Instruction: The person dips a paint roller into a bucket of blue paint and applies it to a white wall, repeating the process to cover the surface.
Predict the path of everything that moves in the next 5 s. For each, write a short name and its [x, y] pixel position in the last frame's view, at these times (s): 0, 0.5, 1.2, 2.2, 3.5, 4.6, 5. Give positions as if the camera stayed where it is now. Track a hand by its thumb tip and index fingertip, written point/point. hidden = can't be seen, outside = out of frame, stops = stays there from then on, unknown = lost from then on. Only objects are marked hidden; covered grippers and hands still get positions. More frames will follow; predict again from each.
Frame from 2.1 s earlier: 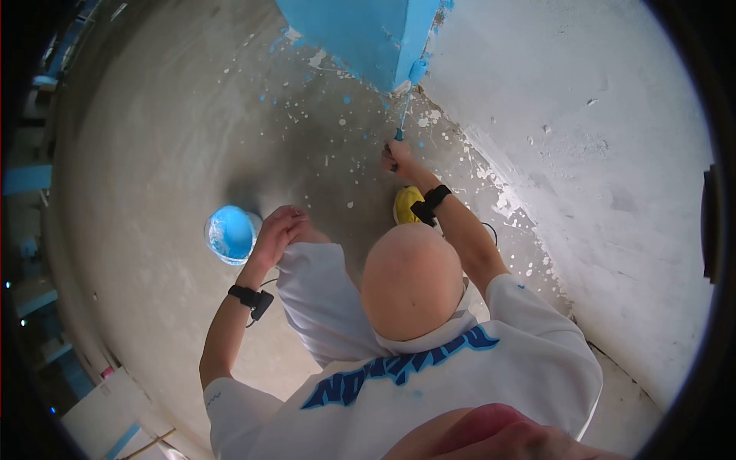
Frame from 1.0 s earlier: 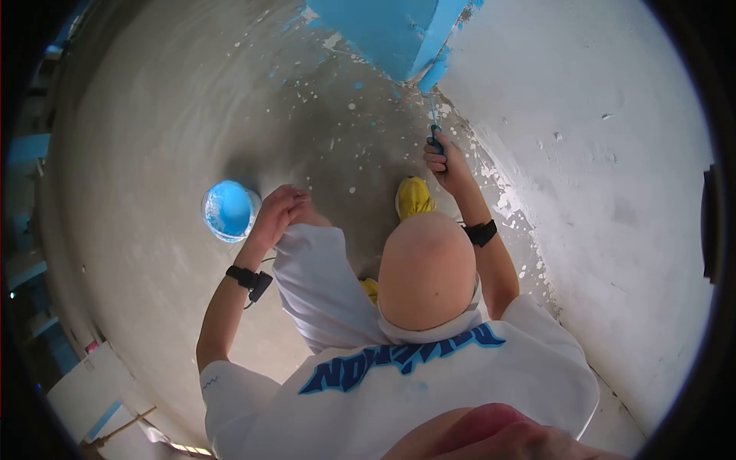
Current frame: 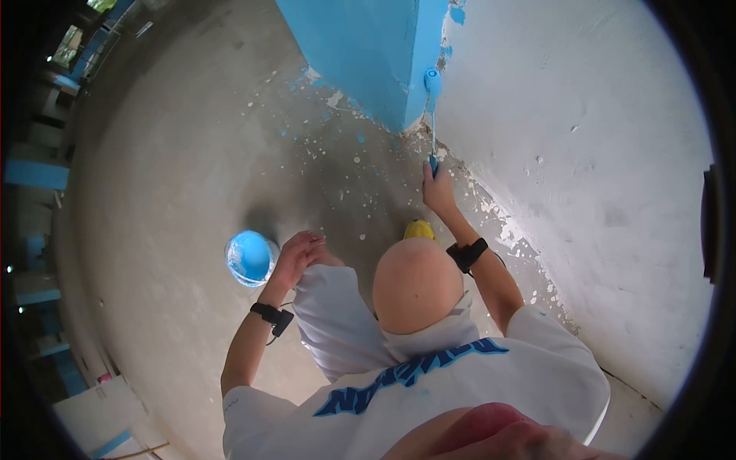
small blue paint roller: [434, 122] [428, 138] outside [464, 75] hidden hidden hidden
bucket of blue paint: [251, 258] [247, 265] [252, 258] [253, 258] [134, 268] hidden hidden
left hand: [309, 242]/[314, 234] [214, 270]/[214, 265] [233, 258]/[222, 263] [226, 247]/[214, 257] [88, 250]/[89, 263] unknown
right hand: [427, 166]/[429, 174] [436, 181]/[443, 196] [540, 24]/[543, 55] [479, 139]/[491, 157] unknown

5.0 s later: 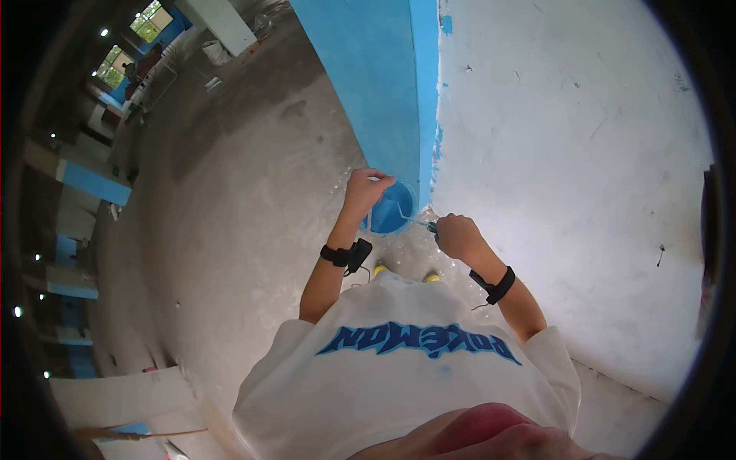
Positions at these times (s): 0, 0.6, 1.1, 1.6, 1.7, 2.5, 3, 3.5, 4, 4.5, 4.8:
small blue paint roller: [412, 220] [423, 215] [410, 219] [411, 221] [412, 220] [417, 230] [425, 227] [430, 226] [429, 221] [432, 223] [434, 218]
bucket of blue paint: [388, 207] [407, 209] [383, 208] [390, 209] [391, 206] [394, 211] [405, 209] [398, 194] [395, 185] stops
left hand: [392, 175]/[390, 184] [421, 187]/[417, 181] [392, 172]/[390, 187] [407, 181]/[403, 185] [409, 181]/[404, 182] [420, 184]/[415, 185] [423, 181]/[420, 184] [414, 158]/[414, 164] [406, 141]/[407, 147] [410, 143]/[410, 149] [411, 143]/[412, 153]
right hand: [446, 234]/[448, 234] [443, 231]/[443, 230] [427, 242]/[441, 244] [426, 242]/[435, 243] [424, 242]/[437, 244] [427, 256]/[441, 264] [431, 253]/[445, 261] [446, 272]/[457, 275] [440, 262]/[448, 272] [444, 263]/[450, 272] [445, 260]/[452, 270]

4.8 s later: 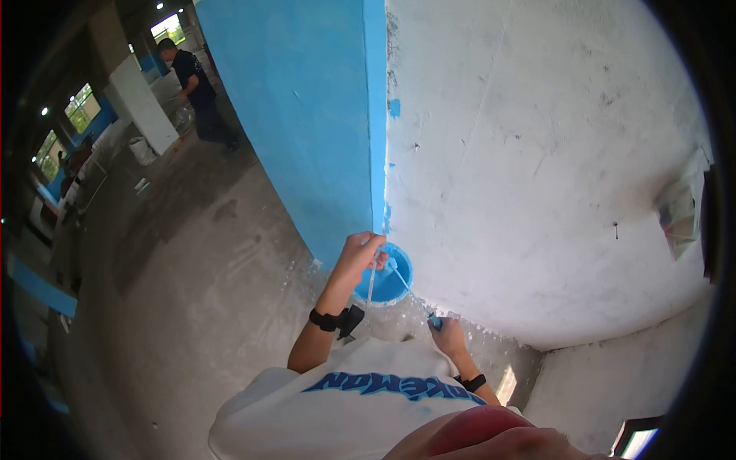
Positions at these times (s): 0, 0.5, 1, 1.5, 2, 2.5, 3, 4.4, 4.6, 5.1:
small blue paint roller: [411, 291] [411, 291] [415, 291] [425, 279] [417, 289] [414, 288] [411, 292] [366, 273] [375, 272] [386, 279]
bucket of blue paint: [383, 274] [386, 272] [386, 272] [387, 272] [387, 271] [388, 271] [387, 268] [339, 243] [340, 239] [351, 237]
left hand: [386, 237]/[387, 245] [387, 234]/[386, 248] [385, 232]/[384, 246] [383, 231]/[381, 244] [386, 227]/[384, 243] [386, 230]/[384, 244] [384, 229]/[383, 244] [347, 214]/[346, 224] [343, 207]/[343, 219] [354, 207]/[354, 219]
right hand: [433, 322]/[440, 328] [433, 322]/[439, 326] [434, 321]/[439, 325] [446, 315]/[451, 318] [439, 319]/[445, 324] [437, 319]/[442, 325] [434, 323]/[443, 330] [380, 307]/[387, 314] [386, 306]/[392, 315] [403, 311]/[408, 317]

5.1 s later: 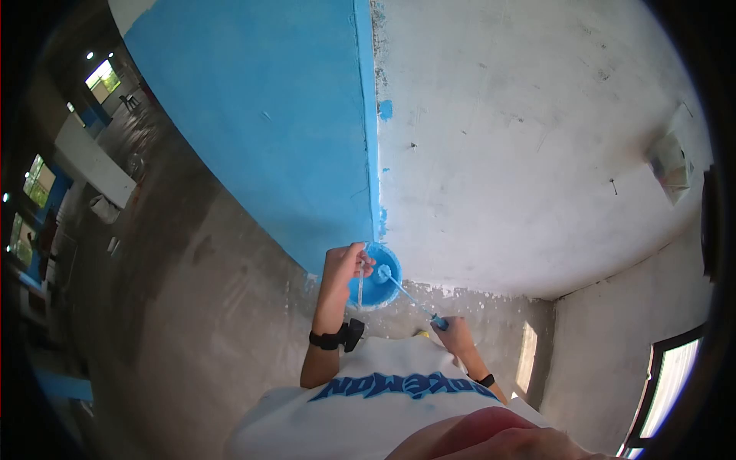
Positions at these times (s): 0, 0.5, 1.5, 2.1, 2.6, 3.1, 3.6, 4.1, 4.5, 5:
small blue paint roller: [408, 297] [417, 286] [414, 293] [417, 291] [428, 284] [415, 293] [424, 286] [422, 290] [431, 285] [418, 294]
bucket of blue paint: [369, 276] [375, 279] [384, 280] [387, 278] stops
left hand: [363, 241]/[365, 253] [368, 243]/[371, 256] [376, 237]/[376, 251] [377, 236]/[377, 253] [377, 237]/[378, 252] [381, 235]/[383, 251] [385, 236]/[387, 243] stops
right hand: [436, 325]/[442, 328] [438, 318]/[447, 325] [441, 324]/[446, 328] [440, 324]/[445, 327] [445, 320]/[453, 327] [441, 324]/[446, 328] [442, 323]/[447, 328] [447, 319]/[454, 323] [453, 318]/[459, 324] [444, 323]/[449, 327]

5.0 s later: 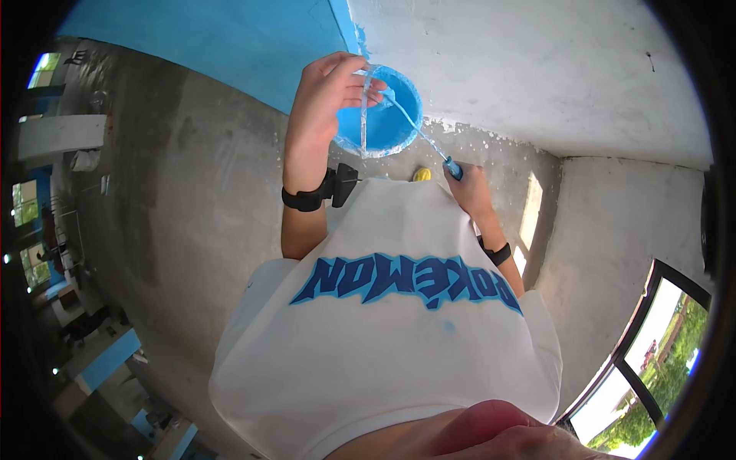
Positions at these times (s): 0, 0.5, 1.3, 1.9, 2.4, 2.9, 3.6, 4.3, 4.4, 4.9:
small blue paint roller: [417, 131] [417, 134] [420, 124] [427, 121] outside outside [508, 7] hidden hidden outside
bucket of blue paint: [377, 112] [373, 113] [368, 112] [366, 110] [361, 113] [343, 125] [288, 190] [288, 228] [288, 231] [289, 240]
left hand: [366, 59]/[373, 70] [362, 59]/[369, 72] [354, 60]/[362, 69] [346, 59]/[352, 67] [334, 67]/[343, 74] [312, 96]/[318, 99] [269, 180]/[275, 180] [287, 230]/[278, 228] [286, 232]/[277, 231] [281, 246]/[275, 245]
right hand: [451, 169]/[457, 174] [446, 173]/[452, 178] [448, 169]/[454, 175] [451, 171]/[462, 180] [490, 47]/[506, 71] outside [503, 61]/[499, 80] outside outside outside

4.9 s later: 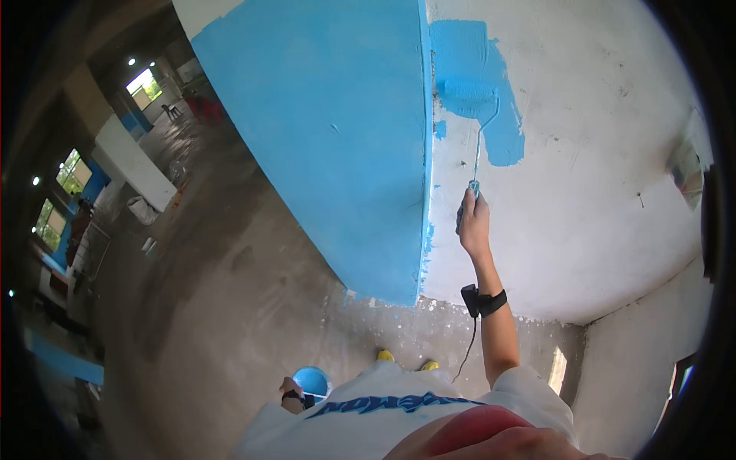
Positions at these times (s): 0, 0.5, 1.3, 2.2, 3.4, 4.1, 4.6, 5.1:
small blue paint roller: [478, 135] [478, 48] [504, 120] [488, 21] [471, 139] [496, 121] [506, 200] [518, 146]
bucket of blue paint: [311, 385] [305, 375] [309, 354] [311, 358] [311, 365] [312, 362] stops
left hand: [302, 387]/[296, 385] [290, 357]/[286, 358] [303, 341]/[306, 342] [309, 331]/[313, 331] [298, 359]/[301, 360] [303, 356]/[304, 358] stops
right hand: [471, 192]/[464, 204] [477, 103]/[474, 126] [505, 184]/[502, 206] [483, 82]/[480, 106] [460, 194]/[459, 205] [483, 177]/[476, 191] [487, 242]/[481, 249] [501, 201]/[494, 212]

